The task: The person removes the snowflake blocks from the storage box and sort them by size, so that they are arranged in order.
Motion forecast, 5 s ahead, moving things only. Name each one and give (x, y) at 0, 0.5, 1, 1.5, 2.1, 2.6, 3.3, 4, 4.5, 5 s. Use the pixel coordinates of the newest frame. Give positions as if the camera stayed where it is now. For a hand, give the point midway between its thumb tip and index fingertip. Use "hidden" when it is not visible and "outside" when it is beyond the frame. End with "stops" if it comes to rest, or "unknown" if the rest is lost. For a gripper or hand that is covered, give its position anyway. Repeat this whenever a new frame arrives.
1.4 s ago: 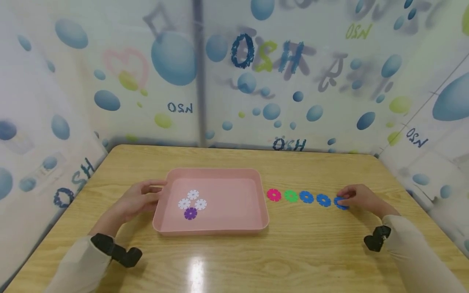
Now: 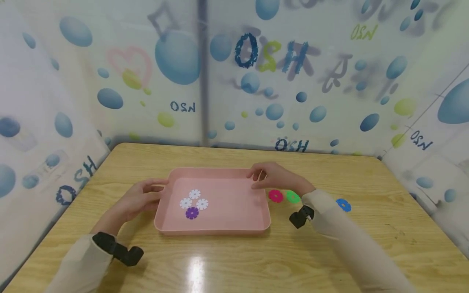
white snowflake block: (202, 203) (202, 203) (202, 203) (200, 204) (201, 203) (206, 201) (255, 182) (301, 186) (336, 194) (356, 205)
right hand: (246, 183) (219, 191) (204, 198) (197, 204) (197, 204) (201, 199) (249, 179) (297, 182) (332, 191) (351, 202)

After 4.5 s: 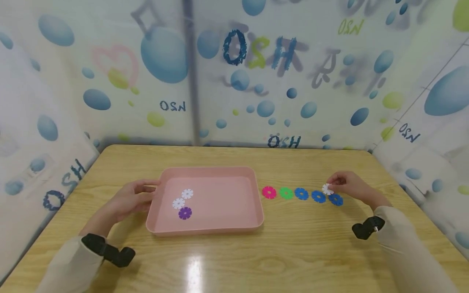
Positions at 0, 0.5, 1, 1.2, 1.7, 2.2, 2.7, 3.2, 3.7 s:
white snowflake block: (328, 189) (347, 199) stops
right hand: (324, 186) (342, 195) (345, 197) (344, 197) (345, 198) (337, 180) (294, 174) (244, 181) (208, 188)

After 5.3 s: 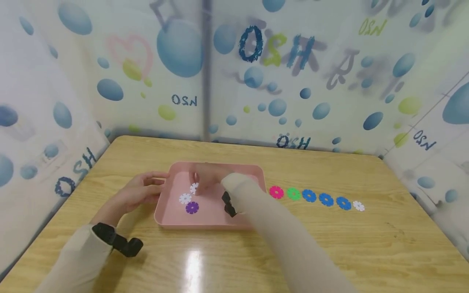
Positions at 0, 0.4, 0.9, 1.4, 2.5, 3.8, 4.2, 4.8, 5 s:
white snowflake block: (194, 188) (197, 188) (216, 182) (255, 178) (343, 192) hidden (373, 207) stops
right hand: (193, 187) (191, 186) (210, 180) (249, 175) (338, 189) unknown

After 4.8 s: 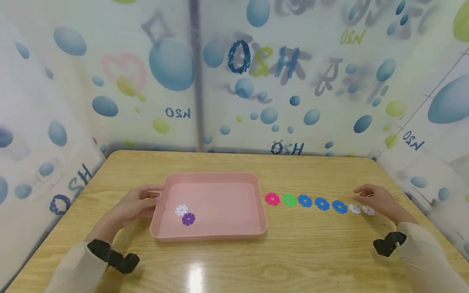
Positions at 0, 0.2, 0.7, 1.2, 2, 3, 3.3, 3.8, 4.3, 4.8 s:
right hand: (349, 195) (331, 187) (270, 183) (222, 185) (185, 214) (183, 220) (183, 221) (183, 220) (185, 219) (186, 222)

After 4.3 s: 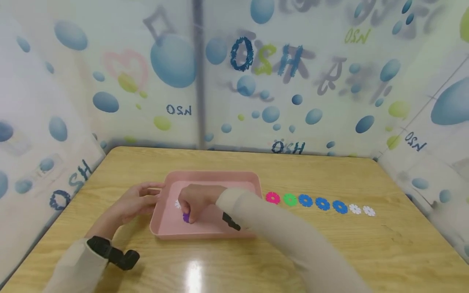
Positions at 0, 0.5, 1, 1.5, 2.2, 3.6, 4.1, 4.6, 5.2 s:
purple snowflake block: (187, 217) (193, 219) (208, 204) (244, 190) (309, 188) (380, 212) (380, 211) stops
right hand: (185, 217) (186, 219) (199, 205) (237, 190) (304, 186) (375, 208) (376, 207) stops

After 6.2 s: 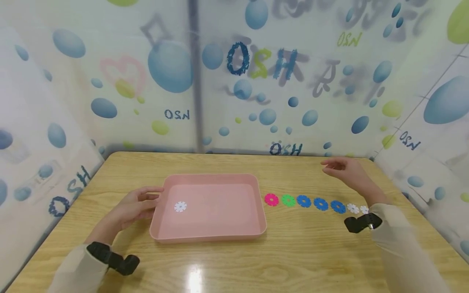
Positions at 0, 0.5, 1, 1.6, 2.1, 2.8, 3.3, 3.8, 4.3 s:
white snowflake block: (180, 207) (180, 207) (180, 207) (180, 207) (180, 207) (180, 206) (179, 206) (182, 201) (197, 196)
right hand: (319, 167) (267, 168) (231, 174) (192, 192) (178, 204) (177, 207) (178, 205) (177, 198) (193, 193)

